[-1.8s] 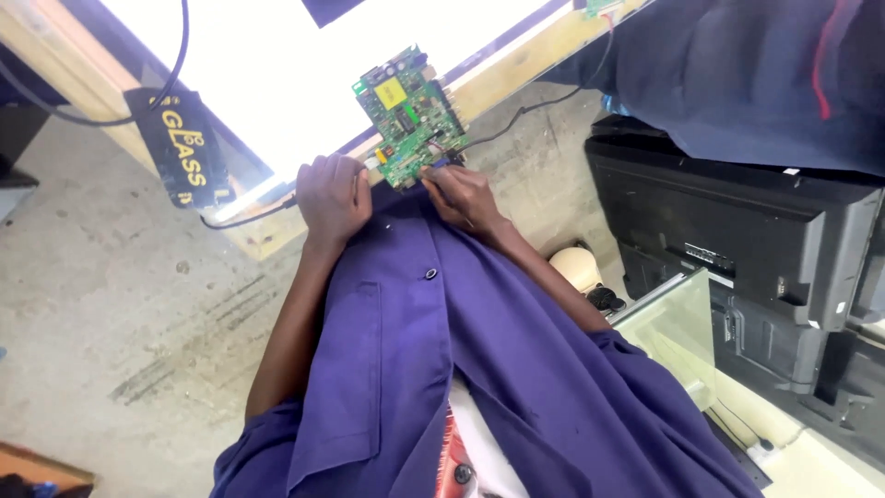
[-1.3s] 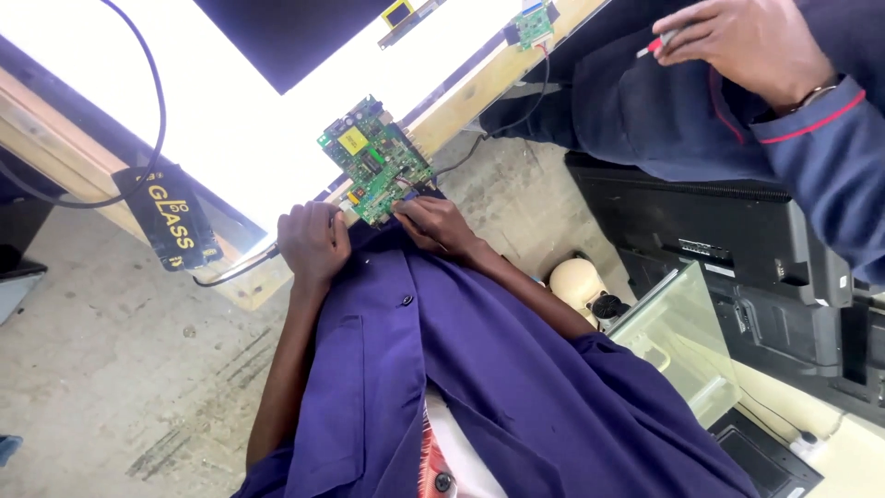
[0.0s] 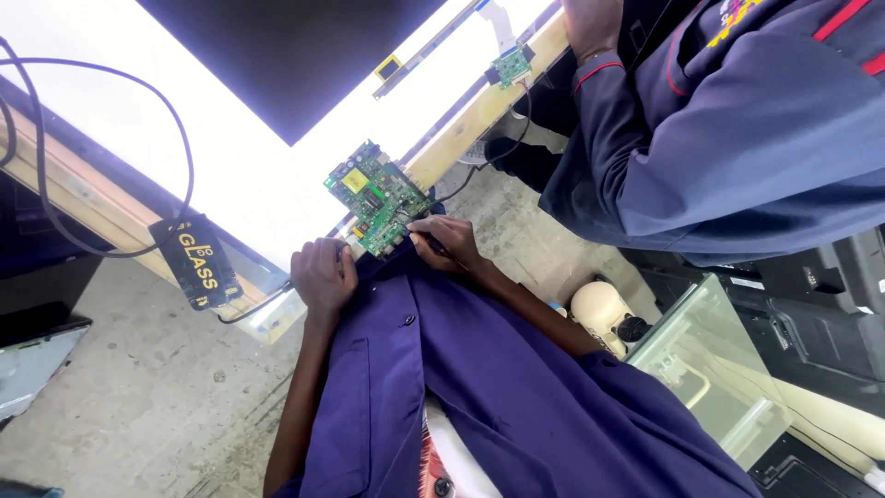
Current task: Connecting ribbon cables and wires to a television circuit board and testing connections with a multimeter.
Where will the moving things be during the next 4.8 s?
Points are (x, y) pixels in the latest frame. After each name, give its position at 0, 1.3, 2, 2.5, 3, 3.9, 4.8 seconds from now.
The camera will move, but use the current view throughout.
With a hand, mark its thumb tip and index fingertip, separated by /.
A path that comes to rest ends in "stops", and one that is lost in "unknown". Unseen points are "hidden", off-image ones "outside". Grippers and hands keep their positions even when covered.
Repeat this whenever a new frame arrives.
black tweezers: (434, 243) (368, 165) (350, 167) stops
left hand: (349, 247)/(342, 250) (346, 245)/(346, 252) (341, 243)/(342, 252) (340, 247)/(341, 255) (330, 249)/(331, 257) (335, 247)/(335, 256) (337, 244)/(340, 253)
right hand: (411, 234)/(408, 228) (355, 184)/(380, 178) (355, 184)/(377, 175) (358, 185)/(375, 177) (357, 185)/(372, 178) (356, 186)/(368, 176) (356, 189)/(380, 178)

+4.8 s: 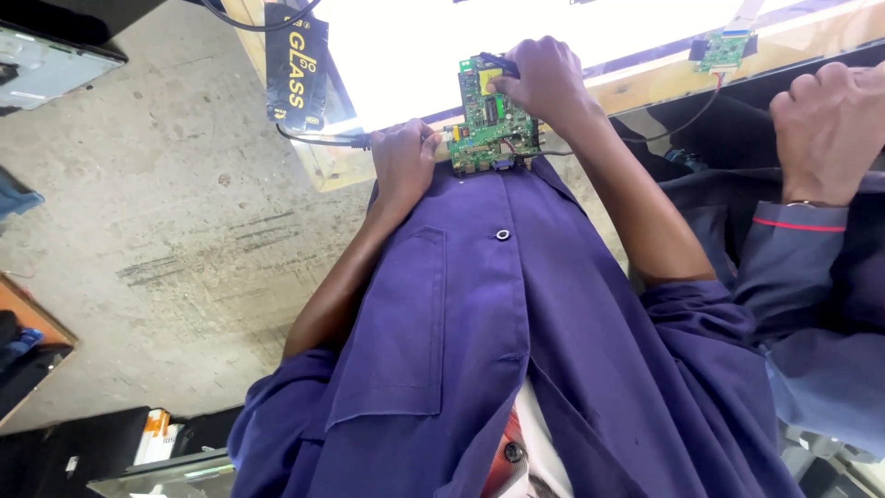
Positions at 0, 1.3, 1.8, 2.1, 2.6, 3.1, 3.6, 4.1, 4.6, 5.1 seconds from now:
black tweezers: (499, 64) (564, 174) (508, 206) (506, 203) (504, 203) stops
right hand: (488, 88)/(521, 93) (578, 150)/(539, 158) (489, 188)/(491, 176) (492, 182)/(496, 171) (490, 180)/(491, 171) stops

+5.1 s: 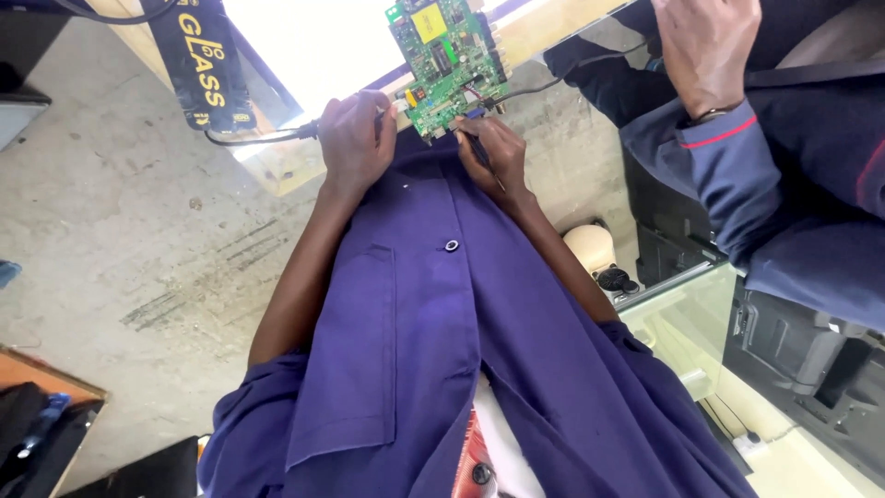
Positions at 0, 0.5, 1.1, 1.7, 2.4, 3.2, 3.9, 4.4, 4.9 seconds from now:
black tweezers: (480, 154) (480, 157) (481, 156) (491, 162) (506, 176) (507, 247) (485, 233) (458, 212) (477, 188)
black power cable with white connector: (263, 140) (260, 142) (262, 143) (266, 138) (267, 140) (280, 148) (263, 139) (262, 135) (254, 140)
right hand: (459, 133)/(455, 128) (457, 134)/(456, 130) (458, 134)/(455, 131) (467, 142)/(467, 133) (480, 154)/(484, 144) (487, 230)/(489, 222) (464, 216)/(467, 205) (445, 188)/(459, 172) (460, 167)/(475, 149)

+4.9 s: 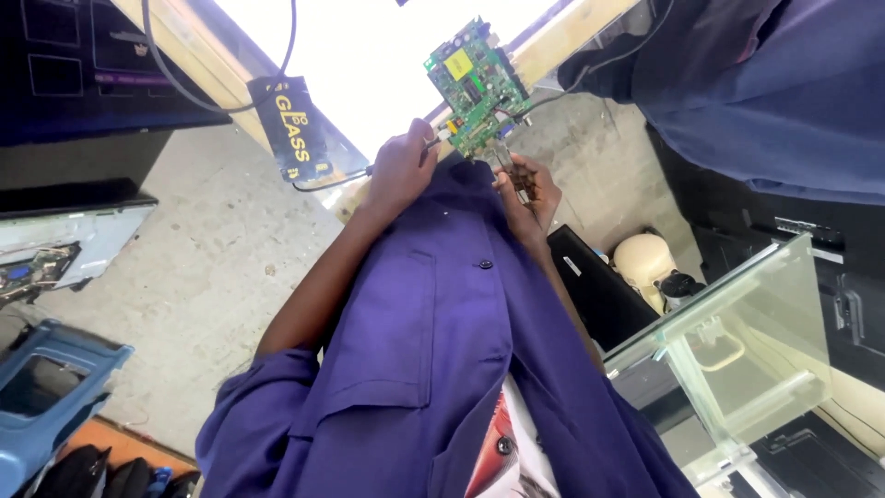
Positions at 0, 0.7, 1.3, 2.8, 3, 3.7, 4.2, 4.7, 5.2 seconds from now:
black tweezers: (519, 187) (529, 163) stops
right hand: (501, 172)/(512, 154) (505, 144)/(509, 130) stops

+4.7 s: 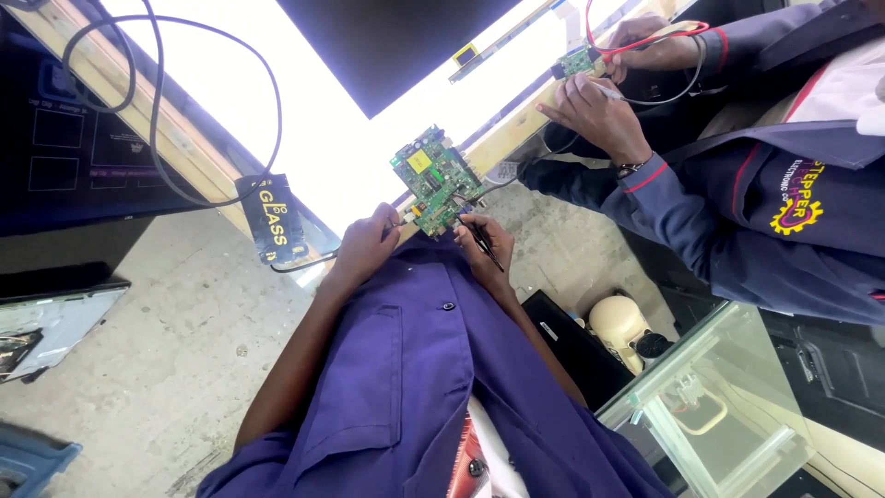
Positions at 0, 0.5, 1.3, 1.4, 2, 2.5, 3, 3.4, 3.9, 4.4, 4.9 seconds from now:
black tweezers: (481, 241) (484, 243) (488, 257) (489, 258) (487, 264) (482, 264) (466, 263) (425, 239) (371, 207) (314, 174) hidden
left hand: (401, 231)/(395, 221) (401, 233)/(395, 219) (397, 242)/(393, 229) (397, 242)/(393, 229) (394, 245)/(391, 229) (394, 247)/(390, 232) (409, 254)/(406, 246) (439, 289)/(437, 269) (426, 268)/(423, 257) (311, 153)/(306, 151) (209, 76)/(205, 70)
right hand: (461, 226)/(463, 218) (464, 228)/(465, 219) (471, 242)/(471, 233) (472, 244)/(472, 235) (470, 249)/(469, 241) (462, 251)/(463, 241) (444, 256)/(444, 241) (418, 274)/(420, 261) (405, 263)/(405, 250) (391, 241)/(384, 212) (407, 238)/(399, 216)

